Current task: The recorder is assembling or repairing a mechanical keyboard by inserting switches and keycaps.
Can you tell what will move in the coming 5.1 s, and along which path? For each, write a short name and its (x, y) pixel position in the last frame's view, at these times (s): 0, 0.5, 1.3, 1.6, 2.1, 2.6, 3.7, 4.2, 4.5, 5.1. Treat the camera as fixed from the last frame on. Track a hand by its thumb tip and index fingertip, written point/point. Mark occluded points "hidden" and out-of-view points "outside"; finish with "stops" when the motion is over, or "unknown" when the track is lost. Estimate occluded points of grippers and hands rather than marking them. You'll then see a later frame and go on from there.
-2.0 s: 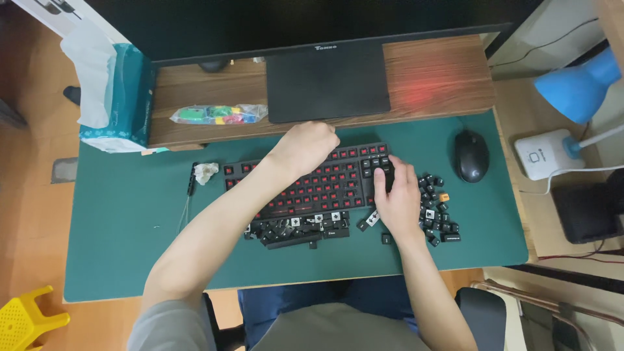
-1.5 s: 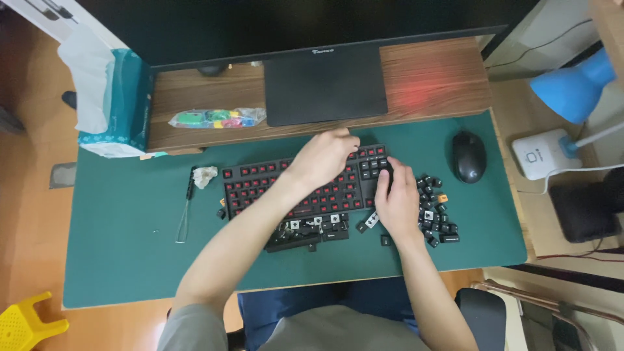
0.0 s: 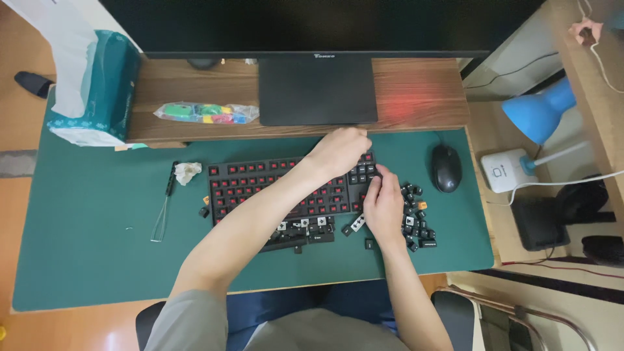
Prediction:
long black spacebar keycap: (280, 245) (280, 245) (249, 264) (248, 267) (251, 260) (254, 253) stops
left hand: (362, 156)/(360, 159) (350, 197)/(353, 181) (293, 259)/(297, 248) (287, 259)/(290, 251) (269, 217)/(244, 199) (277, 213)/(247, 185) (276, 213)/(246, 185) (265, 207)/(243, 188) (278, 221)/(275, 207) (265, 213)/(268, 208)
right hand: (377, 178)/(378, 166) (356, 190)/(348, 180) (354, 154)/(353, 150) (351, 153)/(350, 150) (363, 154)/(362, 153) (365, 152)/(362, 151) (340, 178)/(337, 180) (321, 188)/(314, 187) (284, 208)/(276, 199) (275, 223)/(279, 226)

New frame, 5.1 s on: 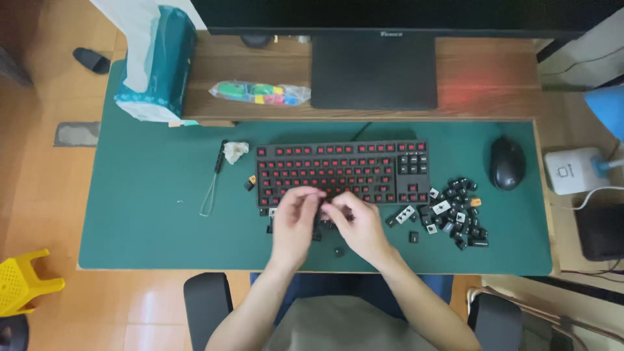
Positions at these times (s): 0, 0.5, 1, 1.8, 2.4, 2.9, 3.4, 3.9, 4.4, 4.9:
left hand: (313, 196)/(317, 191) (290, 179)/(302, 179) (318, 202)/(318, 191) (312, 186)/(316, 187) (328, 186)/(333, 187) (306, 184)/(310, 181) (321, 183)/(324, 179) (324, 182)/(328, 179) (321, 181)/(325, 173) (320, 178)/(323, 172)
right hand: (323, 207)/(327, 211) (325, 210)/(323, 206) (338, 202)/(334, 195) (377, 199)/(374, 195) stops

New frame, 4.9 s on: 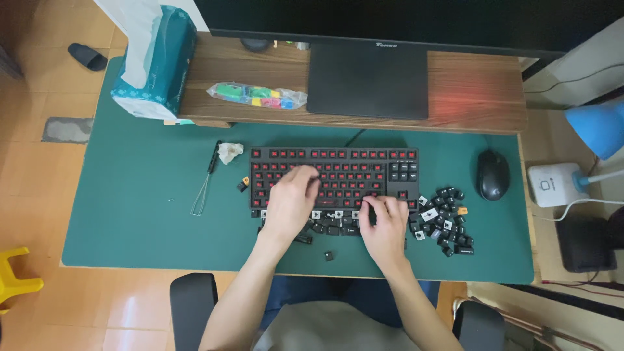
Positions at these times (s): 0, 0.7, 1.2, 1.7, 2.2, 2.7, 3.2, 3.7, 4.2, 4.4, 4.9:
left hand: (313, 183)/(317, 177) (308, 175)/(309, 170) (292, 174)/(296, 170) (298, 175)/(302, 173) (322, 175)/(324, 173) (305, 176)/(310, 169) (305, 165)/(306, 170) (305, 162)/(309, 171) (265, 160)/(276, 154) (231, 171)/(231, 168) (235, 176)/(235, 176)
right hand: (367, 203)/(365, 203) (368, 203)/(366, 203) (367, 203)/(365, 203) (368, 203)/(366, 203) (368, 204)/(366, 203) (367, 204)/(365, 204) (367, 203)/(365, 203) (368, 204)/(366, 203) (367, 203)/(365, 203) (368, 204)/(365, 204) (378, 201)/(384, 193)

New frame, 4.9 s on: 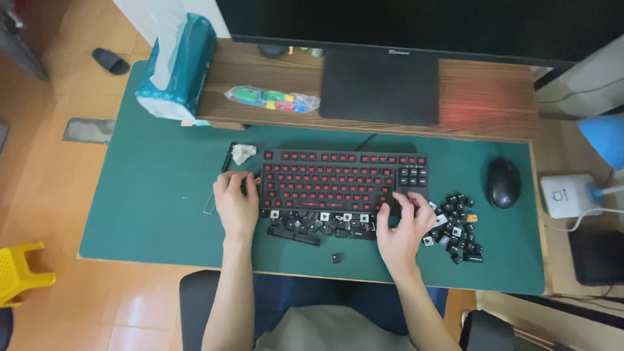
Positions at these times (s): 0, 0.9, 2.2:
black mechanical keyboard with red switches: (344, 182) (347, 168) (346, 165)
left hand: (248, 176)/(248, 175) (271, 157)/(265, 150) (248, 183)/(253, 180)
right hand: (388, 204)/(393, 196) (419, 178)/(431, 170) (386, 204)/(382, 203)

